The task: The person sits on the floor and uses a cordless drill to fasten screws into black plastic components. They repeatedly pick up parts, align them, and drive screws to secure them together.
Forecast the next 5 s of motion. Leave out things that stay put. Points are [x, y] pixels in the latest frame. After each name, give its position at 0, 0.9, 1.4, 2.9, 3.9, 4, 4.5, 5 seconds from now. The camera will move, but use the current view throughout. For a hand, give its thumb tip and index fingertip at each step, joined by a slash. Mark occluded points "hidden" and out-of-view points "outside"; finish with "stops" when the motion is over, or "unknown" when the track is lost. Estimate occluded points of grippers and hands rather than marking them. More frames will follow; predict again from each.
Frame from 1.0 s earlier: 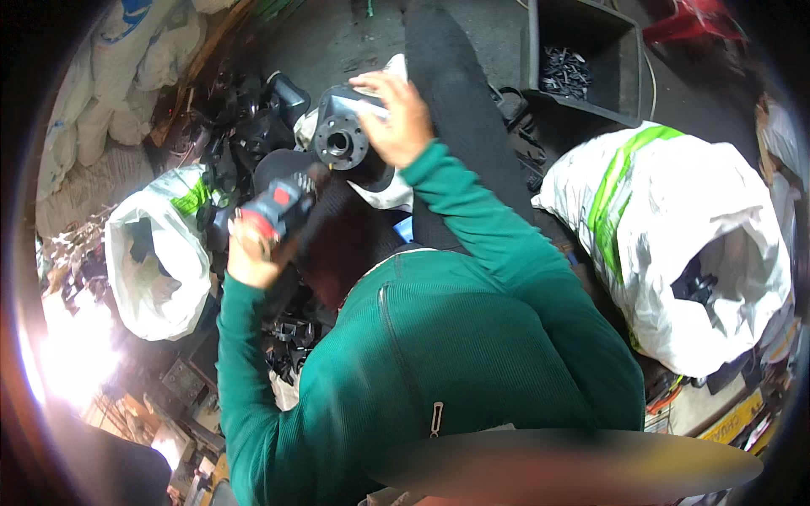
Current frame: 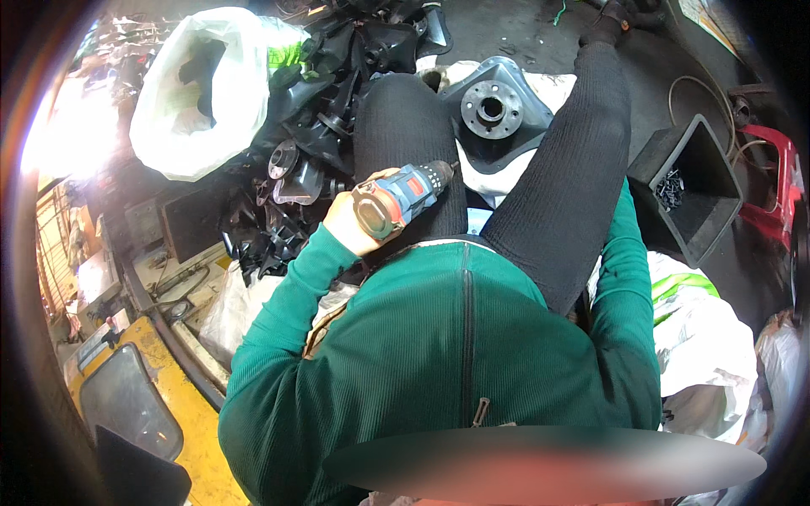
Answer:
blue and red cordless drill: [402, 196] [424, 177] [418, 188] [429, 133] [415, 166] [419, 186] [422, 198] [416, 162]
small metal screw: hidden [614, 167] [521, 159] hidden hidden hidden [520, 180] [518, 140]
left hand: [400, 229]/[400, 178] [420, 224]/[438, 192] [421, 234]/[434, 182] [432, 158]/[435, 130] [429, 200]/[441, 153] [435, 224]/[457, 174] [428, 253]/[450, 186] [415, 206]/[435, 149]
right hand: [599, 164]/[602, 163] [615, 180]/[614, 158] [532, 159]/[521, 150] [511, 133]/[505, 140] [527, 167]/[526, 138] [532, 170]/[530, 135] [533, 173]/[529, 136] [530, 152]/[529, 139]

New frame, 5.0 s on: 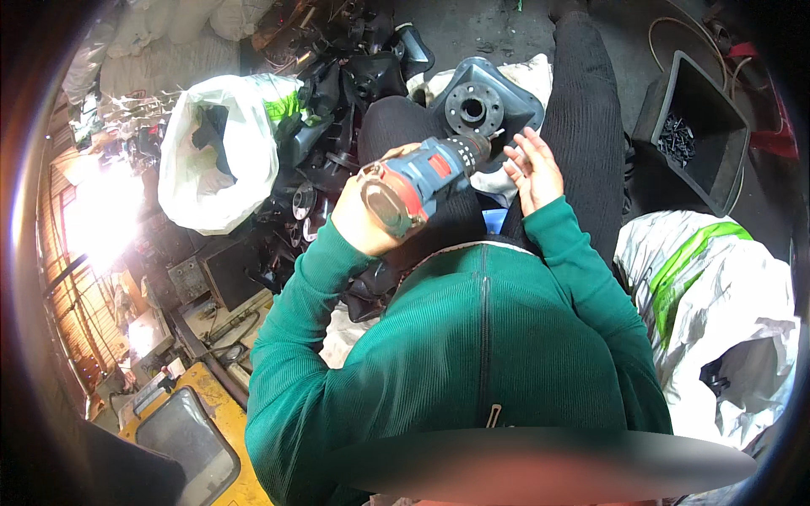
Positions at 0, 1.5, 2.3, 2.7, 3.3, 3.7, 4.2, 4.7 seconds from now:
blue and red cordless drill: [421, 177] [405, 129] [719, 169] [703, 143] [718, 300] [718, 300] [718, 300] hidden
black plastic horn with round flange: [481, 106] [484, 108] [493, 110] [263, 114] hidden hidden hidden hidden
left hand: [418, 217]/[423, 162] [437, 142]/[453, 113] [490, 137]/[471, 71] [266, 135]/[224, 114] [309, 234]/[286, 240] [307, 249]/[289, 248] outside unknown
right hand: [523, 142]/[523, 130] [488, 132]/[507, 111] [720, 147]/[707, 135] [714, 162]/[701, 151] [728, 104]/[723, 91] unknown

